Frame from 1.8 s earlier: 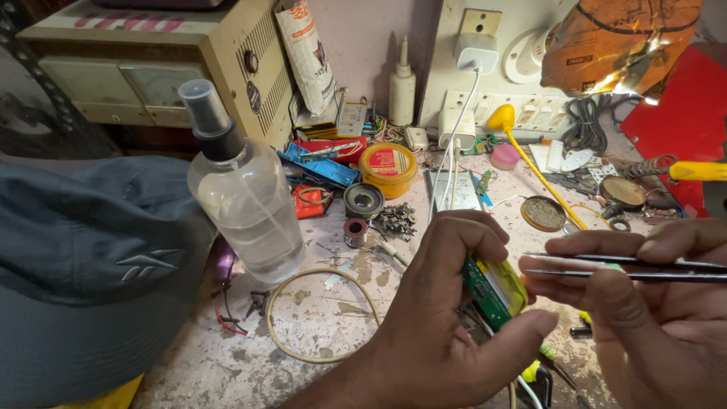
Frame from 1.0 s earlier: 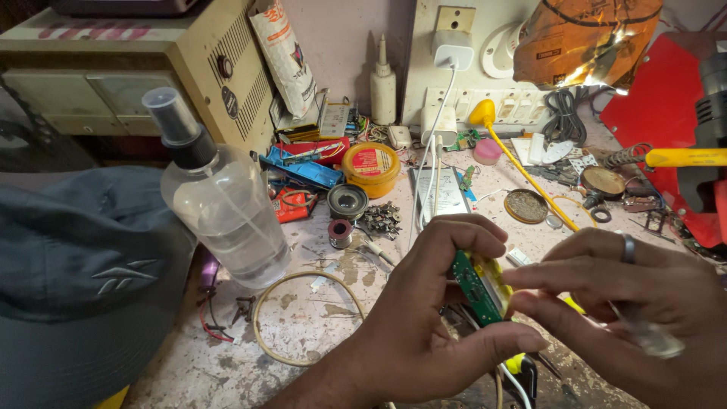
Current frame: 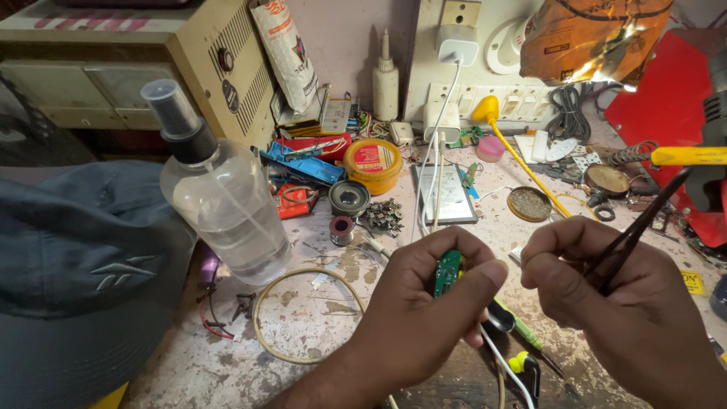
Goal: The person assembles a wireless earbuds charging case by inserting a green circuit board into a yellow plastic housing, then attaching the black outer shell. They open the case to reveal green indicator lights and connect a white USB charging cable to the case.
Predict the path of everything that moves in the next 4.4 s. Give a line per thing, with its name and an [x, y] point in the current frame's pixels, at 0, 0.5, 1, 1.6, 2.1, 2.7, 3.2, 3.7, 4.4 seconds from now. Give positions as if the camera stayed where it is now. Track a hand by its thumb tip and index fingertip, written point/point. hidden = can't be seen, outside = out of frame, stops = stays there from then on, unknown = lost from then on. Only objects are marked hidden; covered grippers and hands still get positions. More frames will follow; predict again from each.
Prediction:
green circuit board in yellow housing: [449, 274] [444, 271] [452, 277] [449, 275] [446, 271] [453, 284] [458, 297] [450, 287] [441, 274]
dark metal tweezers: [634, 235] [627, 271] [645, 281] [618, 359] [647, 326] [621, 273] [595, 287] [591, 277] [623, 267]
left hand: [503, 271]/[494, 278] [495, 269]/[492, 275] [505, 273]/[503, 281] [505, 278]/[506, 275] [500, 270]/[503, 270] [491, 275]/[482, 258] [489, 286]/[484, 268] [490, 285]/[482, 274] [490, 268]/[484, 270]
right hand: [540, 266]/[537, 259] [525, 288]/[522, 260] [541, 289]/[536, 271] [525, 271]/[528, 259] [522, 278]/[538, 259] [523, 283]/[519, 268] [517, 287]/[524, 269] [521, 290]/[524, 270] [515, 286]/[517, 268]

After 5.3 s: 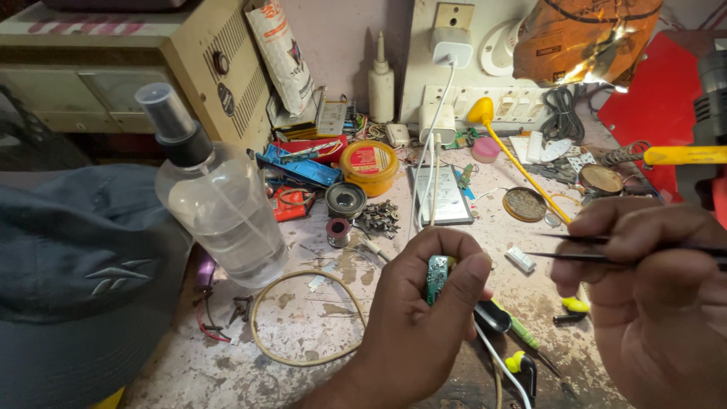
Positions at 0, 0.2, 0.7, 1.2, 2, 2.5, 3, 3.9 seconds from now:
green circuit board in yellow housing: [437, 278] [437, 279] [434, 277] [428, 273] [428, 275] [436, 285] [436, 288] [451, 292]
dark metal tweezers: [636, 252] [625, 287] [611, 274] [602, 270] [614, 254] [605, 298] [604, 325] [579, 367]
left hand: [482, 266]/[479, 268] [482, 263]/[479, 266] [476, 263]/[475, 263] [471, 256]/[469, 256] [470, 257]/[469, 259] [479, 267]/[476, 269] [480, 267]/[475, 271] [491, 275]/[480, 282]
right hand: [641, 244]/[611, 242] [551, 276]/[623, 252] [564, 289]/[567, 268] [546, 269]/[574, 242] [554, 263]/[551, 240] [532, 284]/[547, 272] [518, 287]/[534, 274] [541, 357]/[516, 307]

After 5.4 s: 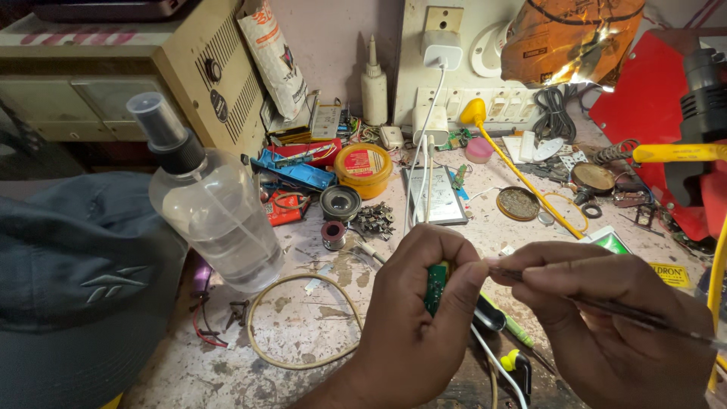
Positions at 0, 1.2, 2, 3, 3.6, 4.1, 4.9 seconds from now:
green circuit board in yellow housing: [437, 286] [430, 276] [430, 280] [463, 275] [491, 278] [483, 283] [466, 283]
yellow plastic lid insert: hidden hidden hidden [452, 237] [485, 252] [482, 262] [471, 269]
dark metal tweezers: [608, 307] [588, 213] [527, 306] stops
left hand: [481, 270]/[467, 273] [475, 265]/[470, 273] [474, 269]/[475, 269] [454, 261]/[464, 214] [481, 287]/[470, 215] [498, 311]/[474, 241] [464, 286]/[461, 216]
right hand: [524, 291]/[543, 274] [515, 258]/[516, 243] [502, 284]/[503, 265] [519, 278]/[510, 253] [525, 271]/[523, 248] [512, 270]/[509, 257] [489, 273]/[471, 266]

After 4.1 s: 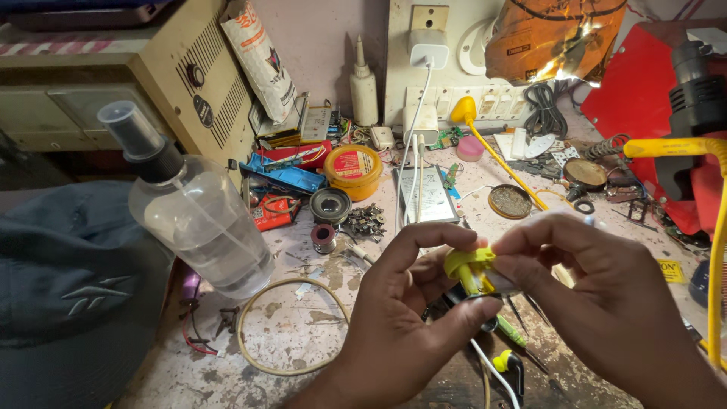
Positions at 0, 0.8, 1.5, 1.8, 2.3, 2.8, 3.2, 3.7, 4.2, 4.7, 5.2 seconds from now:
green circuit board in yellow housing: [473, 284] [459, 284] [447, 278] [447, 282] [443, 307] [416, 336] stops
yellow plastic lid insert: [475, 261] [465, 269] [472, 277] [481, 274] [512, 246] [497, 251] [462, 265] [435, 223] [420, 217] [426, 218] [437, 226]
left hand: [490, 311]/[466, 241] [457, 286]/[453, 216] [449, 280]/[435, 207] [452, 278]/[444, 216] [434, 290]/[444, 271] [463, 282]/[446, 240] [458, 271]/[461, 232] [416, 228]/[421, 209] [401, 215]/[419, 212] [413, 229]/[428, 195] [428, 224]/[447, 226]
right hand: [506, 269]/[503, 255] [484, 272]/[466, 265] [485, 286]/[456, 247] [491, 277]/[472, 243] [526, 242]/[491, 210] [497, 261]/[475, 208] [478, 277]/[474, 245] [469, 262]/[480, 252] [470, 261]/[480, 261] [476, 264]/[488, 259] [489, 243]/[477, 228]

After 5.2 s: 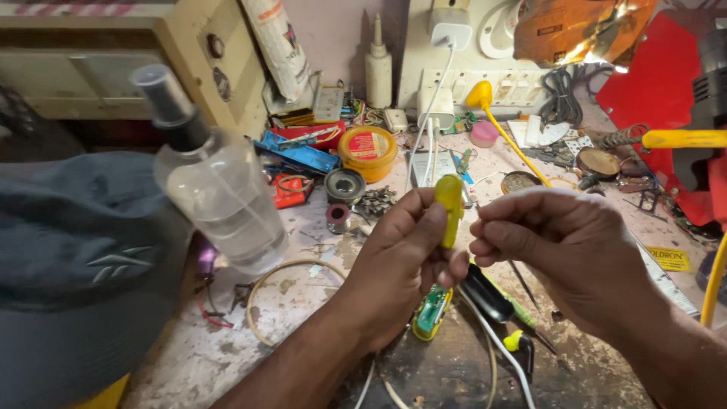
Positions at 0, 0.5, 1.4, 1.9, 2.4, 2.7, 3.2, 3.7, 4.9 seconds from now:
yellow plastic lid insert: [449, 210] [469, 226] [483, 230] [485, 231] stops
left hand: [440, 207]/[458, 210] [467, 229]/[471, 216] [475, 237]/[501, 188] [476, 238]/[500, 191] [474, 234]/[504, 193] [474, 234]/[503, 190] [473, 236]/[491, 189] [481, 239]/[493, 188] [473, 233]/[497, 191]
right hand: [499, 228]/[487, 214] [520, 235]/[504, 219] [521, 246]/[523, 219] [522, 251]/[531, 224] [520, 248]/[526, 221] [514, 253]/[524, 230] [519, 253]/[540, 218] [524, 251]/[552, 222] [517, 255]/[521, 230]

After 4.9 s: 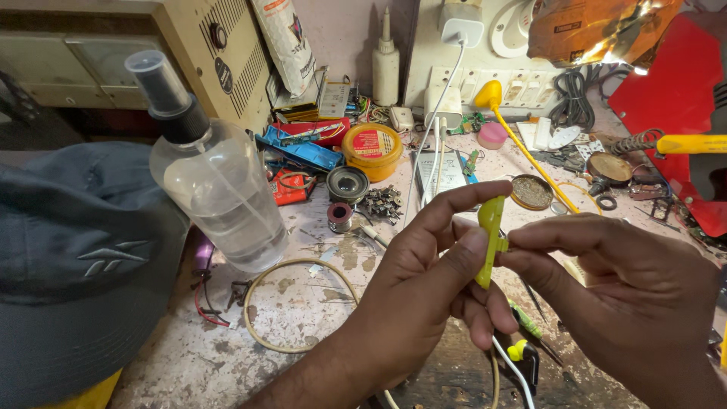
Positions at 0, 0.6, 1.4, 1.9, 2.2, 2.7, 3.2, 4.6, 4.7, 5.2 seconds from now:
yellow plastic lid insert: [490, 241] [497, 247] [497, 253] [496, 251] [504, 261] [506, 270] [512, 277] [494, 245] [494, 246] [493, 231]
left hand: [478, 237]/[505, 194] [485, 247]/[511, 202] [480, 241]/[518, 206] [489, 248]/[511, 204] [497, 257]/[523, 216] [499, 255]/[533, 231] [507, 267]/[537, 239] [492, 254]/[506, 197] [492, 255]/[503, 197] [481, 239]/[495, 195]
right hand: [523, 261]/[527, 235] [520, 259]/[540, 243] [513, 266]/[535, 244] [519, 264]/[524, 237] [521, 268]/[533, 254] [516, 278]/[531, 261] [518, 282]/[540, 273] [524, 274]/[538, 247] [525, 279]/[537, 252] [535, 238]/[519, 217]

